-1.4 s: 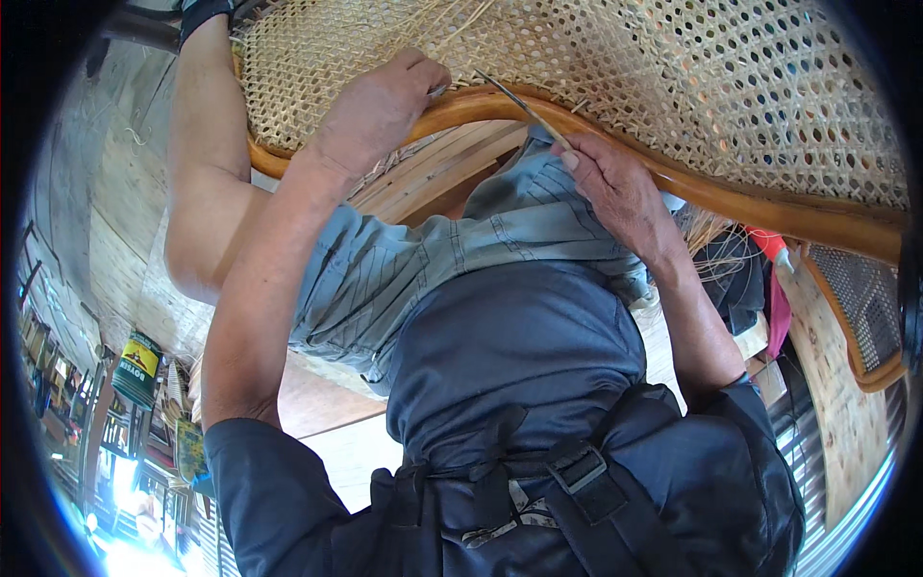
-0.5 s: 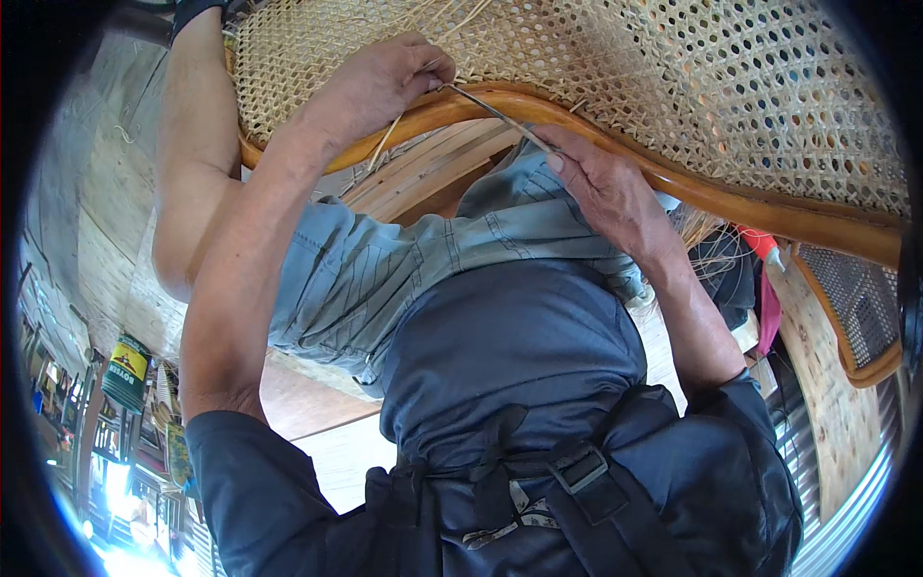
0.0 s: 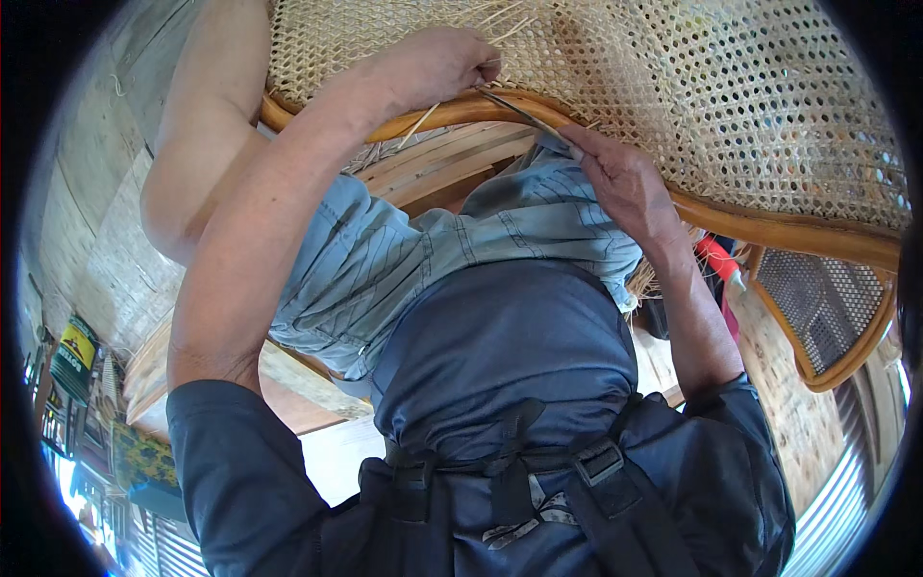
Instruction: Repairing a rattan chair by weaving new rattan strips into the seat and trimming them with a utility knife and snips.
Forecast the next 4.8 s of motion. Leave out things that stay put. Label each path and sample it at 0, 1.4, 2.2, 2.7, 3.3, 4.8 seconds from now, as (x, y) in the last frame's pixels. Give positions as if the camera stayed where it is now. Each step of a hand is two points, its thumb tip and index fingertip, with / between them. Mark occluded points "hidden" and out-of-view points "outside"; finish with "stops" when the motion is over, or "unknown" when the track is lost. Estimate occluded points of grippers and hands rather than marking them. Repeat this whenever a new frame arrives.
thin pointed metal tool with pale handle: (542, 125) (545, 47) (583, 77) (572, 68) (537, 18) (574, 45)
left hand: (482, 75)/(487, 70) (498, 47)/(470, 45) (478, 73)/(452, 55) (470, 73)/(444, 58) (512, 78)/(507, 57) (507, 154)/(481, 95)
right hand: (581, 153)/(565, 130) outside (659, 14)/(574, 22) (632, 5)/(561, 19) outside/(459, 32) outside

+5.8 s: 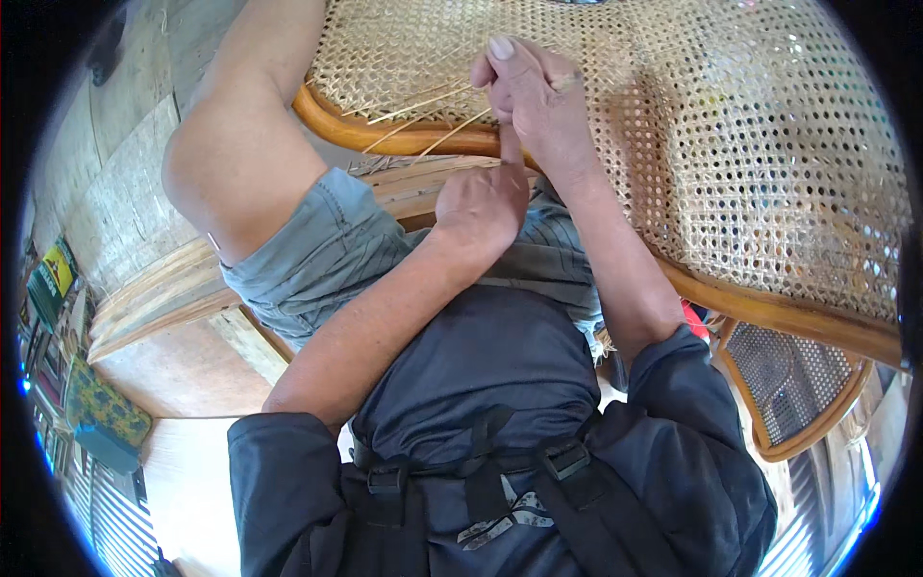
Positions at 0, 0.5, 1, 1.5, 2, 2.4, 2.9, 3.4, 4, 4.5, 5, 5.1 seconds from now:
thin pointed metal tool with pale handle: (557, 87) (635, 115) (632, 122) (636, 145) (626, 104) (576, 93) (580, 85) (534, 91) (621, 81) hidden hidden hidden
small metal snips: hidden hidden hidden hidden hidden hidden hidden hidden hidden (447, 178) (490, 199) (478, 192)
left hand: (522, 198)/(502, 133) (479, 201)/(490, 140) (476, 185)/(485, 132) (480, 177)/(488, 119) (507, 189)/(498, 130) (510, 191)/(495, 131) (511, 193)/(496, 134) (501, 182)/(495, 126) (493, 185)/(493, 130) (451, 181)/(432, 161) (488, 201)/(462, 197) (491, 197)/(467, 192)
right hand: (540, 39)/(513, 68) (676, 55)/(638, 67) (679, 59)/(630, 77) (669, 78)/(620, 93) (674, 51)/(631, 61) (621, 17)/(584, 40) (518, 47)/(497, 82) (533, 33)/(510, 71) (612, 16)/(568, 43) (611, 312)/(617, 314) (563, 94)/(560, 78) (552, 77)/(548, 62)

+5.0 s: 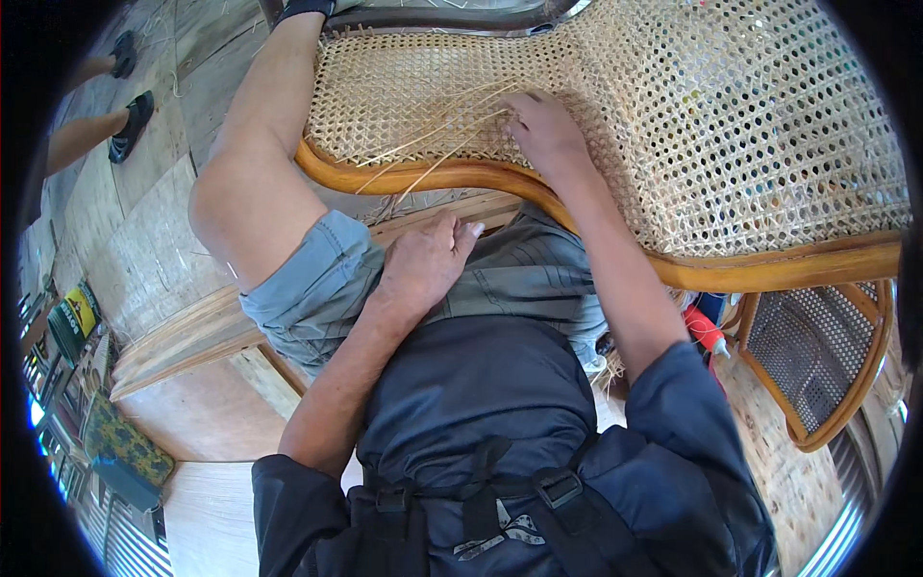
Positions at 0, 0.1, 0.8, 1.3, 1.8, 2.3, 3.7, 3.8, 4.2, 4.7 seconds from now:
small metal snips: (470, 229) (457, 224) (421, 86) hidden hidden hidden hidden hidden hidden hidden
thin loose rattan strip: (436, 130) (436, 130) (463, 93) (507, 90) (520, 95) stops
left hand: (467, 230)/(446, 232) (467, 226)/(448, 226) (449, 82)/(457, 120) (488, 108)/(469, 113) (489, 116)/(486, 124) (499, 106)/(490, 116) (493, 102)/(490, 100) (492, 103)/(487, 101) (494, 102)/(491, 97) (497, 102)/(496, 102)
right hand: (517, 121)/(512, 107) (508, 109)/(502, 96) (474, 84)/(465, 76) (538, 99)/(533, 93) (545, 96)/(544, 91) (546, 95)/(544, 92) (546, 98)/(542, 99) (539, 91)/(534, 89) (541, 92)/(537, 87) (544, 96)/(551, 97)

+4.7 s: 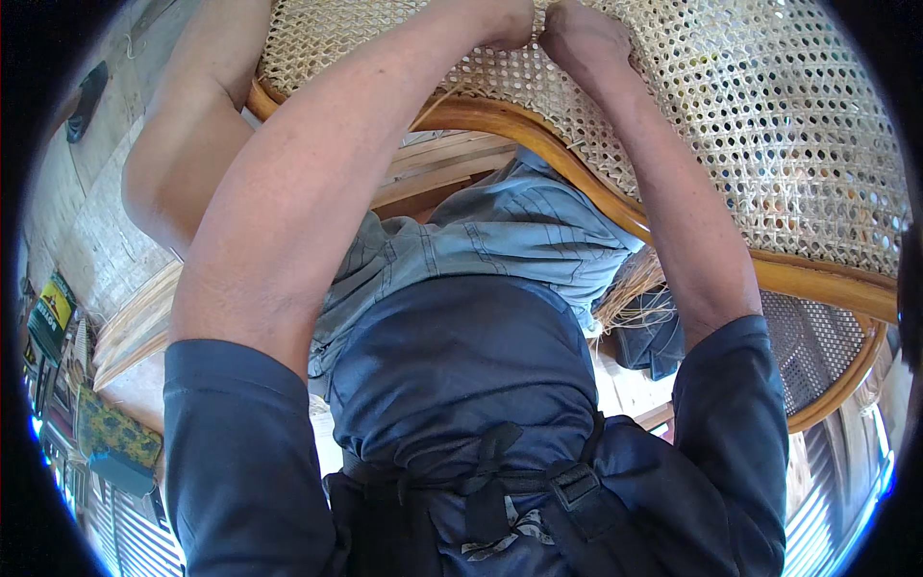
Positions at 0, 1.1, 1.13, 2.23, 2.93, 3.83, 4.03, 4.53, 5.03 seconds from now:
thin loose rattan strip: (539, 26) (460, 23) (457, 25) (477, 19) (520, 35) (532, 39) (527, 36) (524, 22) (498, 23)
left hand: (503, 33)/(501, 33) (401, 44)/(384, 47) (399, 50)/(380, 54) (452, 34)/(422, 37) (491, 34)/(486, 31) (509, 39)/(503, 33) (496, 40)/(486, 37) (504, 31)/(497, 24) (458, 44)/(440, 39)
right hand: (560, 33)/(566, 34) (550, 24)/(541, 19) (550, 27)/(545, 25) (507, 35)/(518, 35) (551, 37)/(553, 36) (555, 40)/(563, 39) (551, 35)/(551, 30) (541, 34)/(530, 25) (550, 37)/(535, 26)

